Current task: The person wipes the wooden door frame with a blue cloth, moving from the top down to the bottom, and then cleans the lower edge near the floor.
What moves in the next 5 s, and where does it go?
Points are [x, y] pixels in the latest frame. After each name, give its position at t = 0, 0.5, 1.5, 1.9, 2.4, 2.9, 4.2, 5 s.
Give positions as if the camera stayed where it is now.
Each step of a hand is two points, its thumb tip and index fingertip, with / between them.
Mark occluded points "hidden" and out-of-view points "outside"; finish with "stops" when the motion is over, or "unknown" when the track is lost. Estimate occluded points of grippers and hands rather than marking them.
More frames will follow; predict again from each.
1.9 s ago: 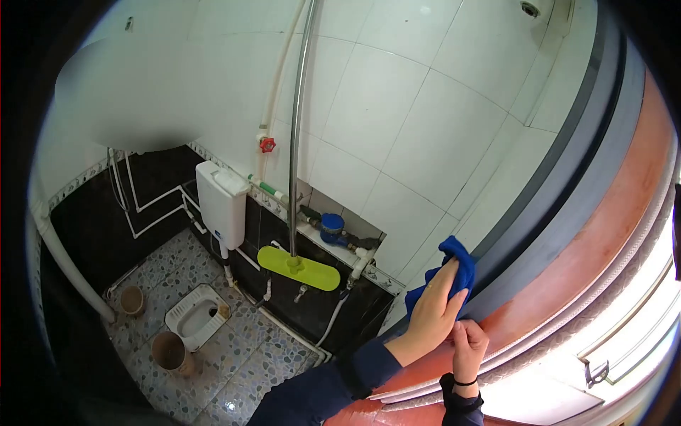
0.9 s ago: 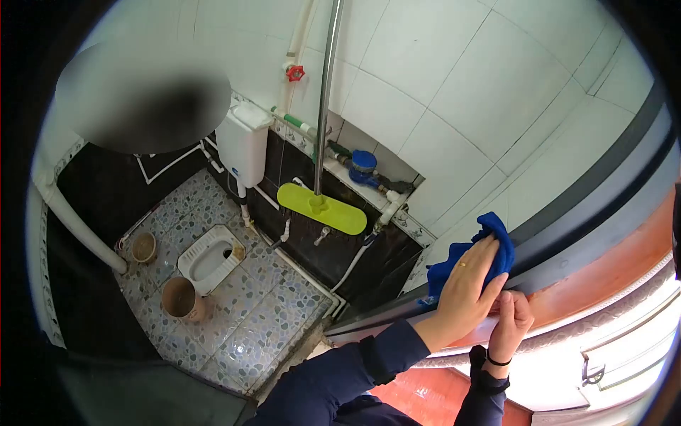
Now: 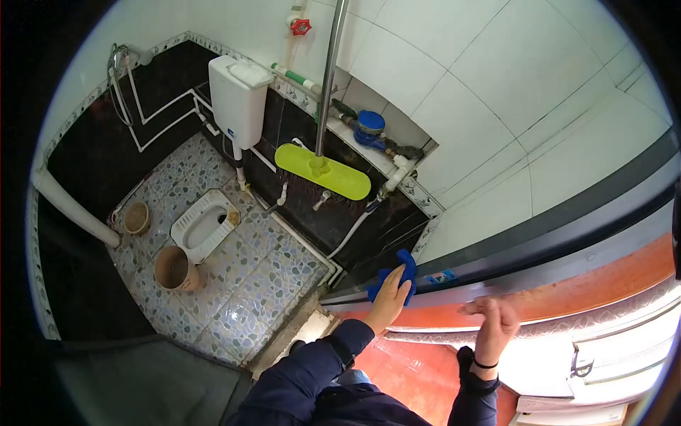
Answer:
blue cloth: [397, 277] [423, 265] [370, 286] [394, 275] [379, 281] [360, 289] [358, 285] [363, 280]
left hand: [408, 282]/[403, 264] [431, 276]/[435, 258] [374, 279]/[375, 278] [403, 277]/[402, 267] [384, 276]/[384, 272] [366, 281]/[364, 279] [364, 282]/[365, 279] [377, 285]/[375, 278]
right hand: [490, 299]/[477, 305] [464, 290]/[447, 298] [463, 289]/[446, 300] [461, 291]/[446, 300] [461, 290]/[445, 299] [460, 290]/[444, 302] [360, 312]/[365, 292] [361, 320]/[367, 296]

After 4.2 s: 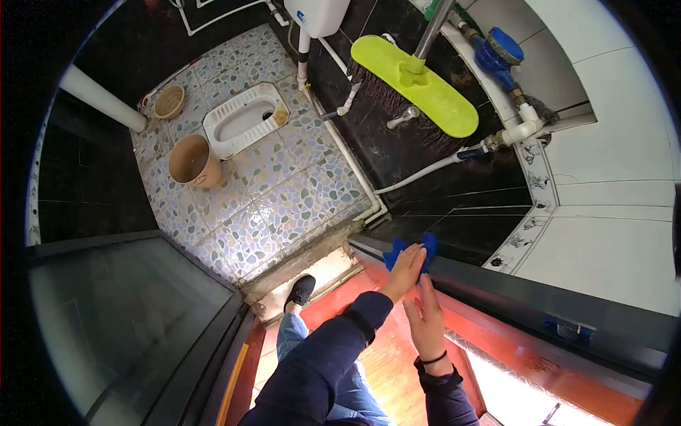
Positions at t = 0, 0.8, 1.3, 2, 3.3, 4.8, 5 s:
blue cloth: [411, 252] [427, 255] [420, 253] [406, 272] [395, 267] [403, 270] [392, 266]
left hand: [421, 253]/[422, 246] [445, 272]/[443, 258] [430, 261]/[432, 251] [424, 285]/[418, 276] [401, 274]/[400, 267] [408, 285]/[403, 273] [397, 277]/[390, 265]
right hand: [405, 301]/[423, 274] [405, 319]/[429, 288] [397, 302]/[416, 275] [403, 327]/[417, 298] [389, 315]/[397, 290] [398, 305]/[409, 284] [386, 292]/[397, 274]

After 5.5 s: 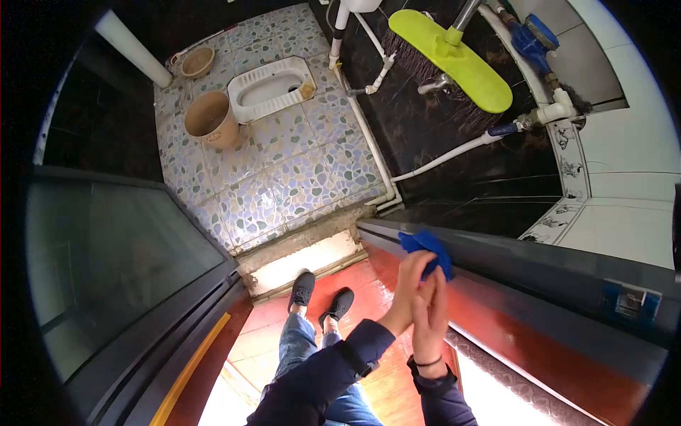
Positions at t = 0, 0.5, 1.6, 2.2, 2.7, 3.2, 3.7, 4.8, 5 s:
blue cloth: [428, 250] [458, 256] [519, 320] [419, 266] [420, 269] [464, 291] [414, 263] [433, 289] [423, 285]
left hand: [435, 275]/[431, 255] [462, 290]/[463, 266] [517, 359]/[524, 328] [420, 274]/[422, 269] [428, 288]/[424, 270] [467, 323]/[462, 291] [417, 272]/[408, 258] [430, 305]/[425, 285] [424, 294]/[426, 277]
right hand: [412, 299]/[438, 271] [437, 314]/[466, 287] [493, 391]/[526, 354] [411, 291]/[425, 275] [410, 296]/[426, 274] [446, 345]/[473, 313] [409, 285]/[420, 270] [431, 329]/[446, 304] [422, 313]/[436, 291]

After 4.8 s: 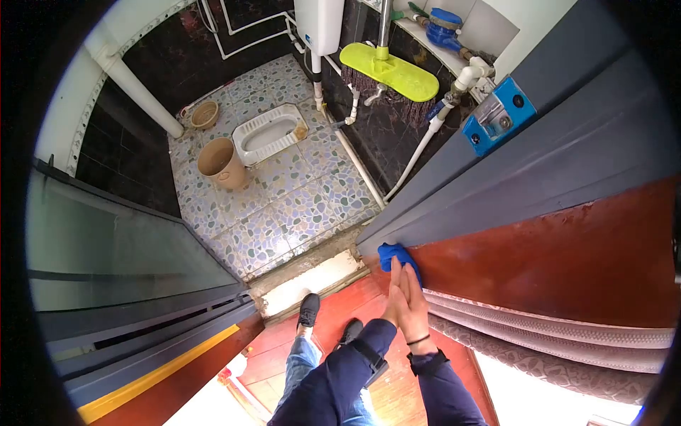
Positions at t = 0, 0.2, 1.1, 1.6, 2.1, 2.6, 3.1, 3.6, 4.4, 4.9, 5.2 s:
blue cloth: [398, 258] [394, 261] [473, 299] [428, 291] [439, 296] [421, 284] [487, 300] [473, 284] [474, 292] [466, 285] [436, 284]
left hand: [405, 280]/[397, 262] [401, 274]/[403, 261] [466, 328]/[461, 301] [417, 287]/[425, 281] [435, 312]/[430, 298] [417, 287]/[417, 289] [447, 311]/[451, 302] [432, 314]/[437, 297] [431, 314]/[440, 299] [423, 312]/[432, 296] [410, 310]/[413, 291]
right hand: [393, 289]/[409, 266] [388, 279]/[403, 262] [466, 352]/[486, 318] [418, 295]/[422, 277] [432, 308]/[438, 299] [414, 281]/[417, 279] [478, 314]/[498, 300] [454, 307]/[479, 291] [458, 307]/[483, 293] [445, 301]/[472, 288] [427, 295]/[446, 285]

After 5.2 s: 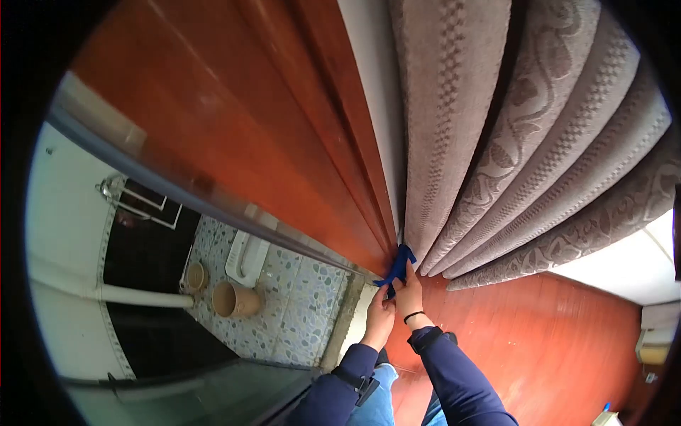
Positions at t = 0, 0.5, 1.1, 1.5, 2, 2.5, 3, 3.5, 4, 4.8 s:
blue cloth: [398, 266] [394, 267] [395, 271] [393, 272] stops
left hand: [392, 303]/[387, 286] [395, 289]/[381, 282] [391, 284]/[384, 284] [391, 282]/[385, 284] [391, 285]/[387, 285] [394, 286]/[388, 288] [384, 288]/[376, 288] [392, 284]/[381, 284] stops

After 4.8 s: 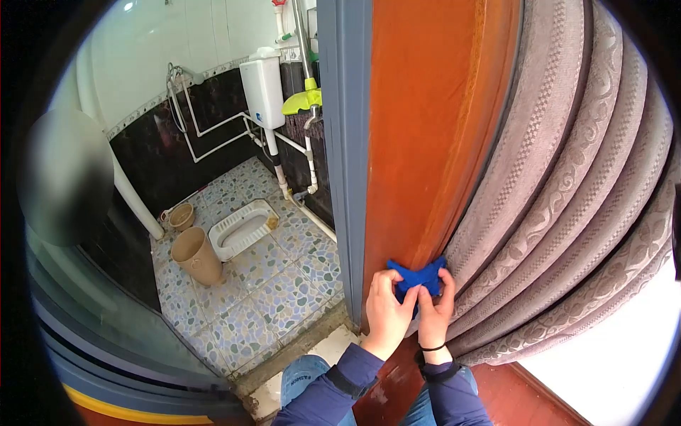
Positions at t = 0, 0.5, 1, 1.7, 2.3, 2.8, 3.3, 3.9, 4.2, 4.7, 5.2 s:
blue cloth: [417, 277] [403, 306] [410, 249] [391, 290] [375, 228] [373, 273] [369, 291] [356, 235] [352, 267] [353, 270] [351, 253]
left hand: [414, 286]/[398, 278] [399, 314]/[387, 308] [393, 245]/[378, 228] [384, 306]/[368, 286] [380, 255]/[375, 218] [376, 288]/[364, 262] [375, 300]/[364, 282] [370, 255]/[356, 226] [359, 278]/[349, 258] [357, 278]/[351, 264] [354, 267]/[346, 246]
right hand: [420, 290]/[437, 272] [404, 313]/[418, 299] [416, 282]/[435, 251] [389, 316]/[390, 299] [399, 282]/[405, 248] [385, 307]/[384, 287] [382, 315]/[379, 297] [369, 277]/[376, 248] [363, 294]/[364, 273] [362, 294]/[361, 272] [358, 282]/[359, 259]

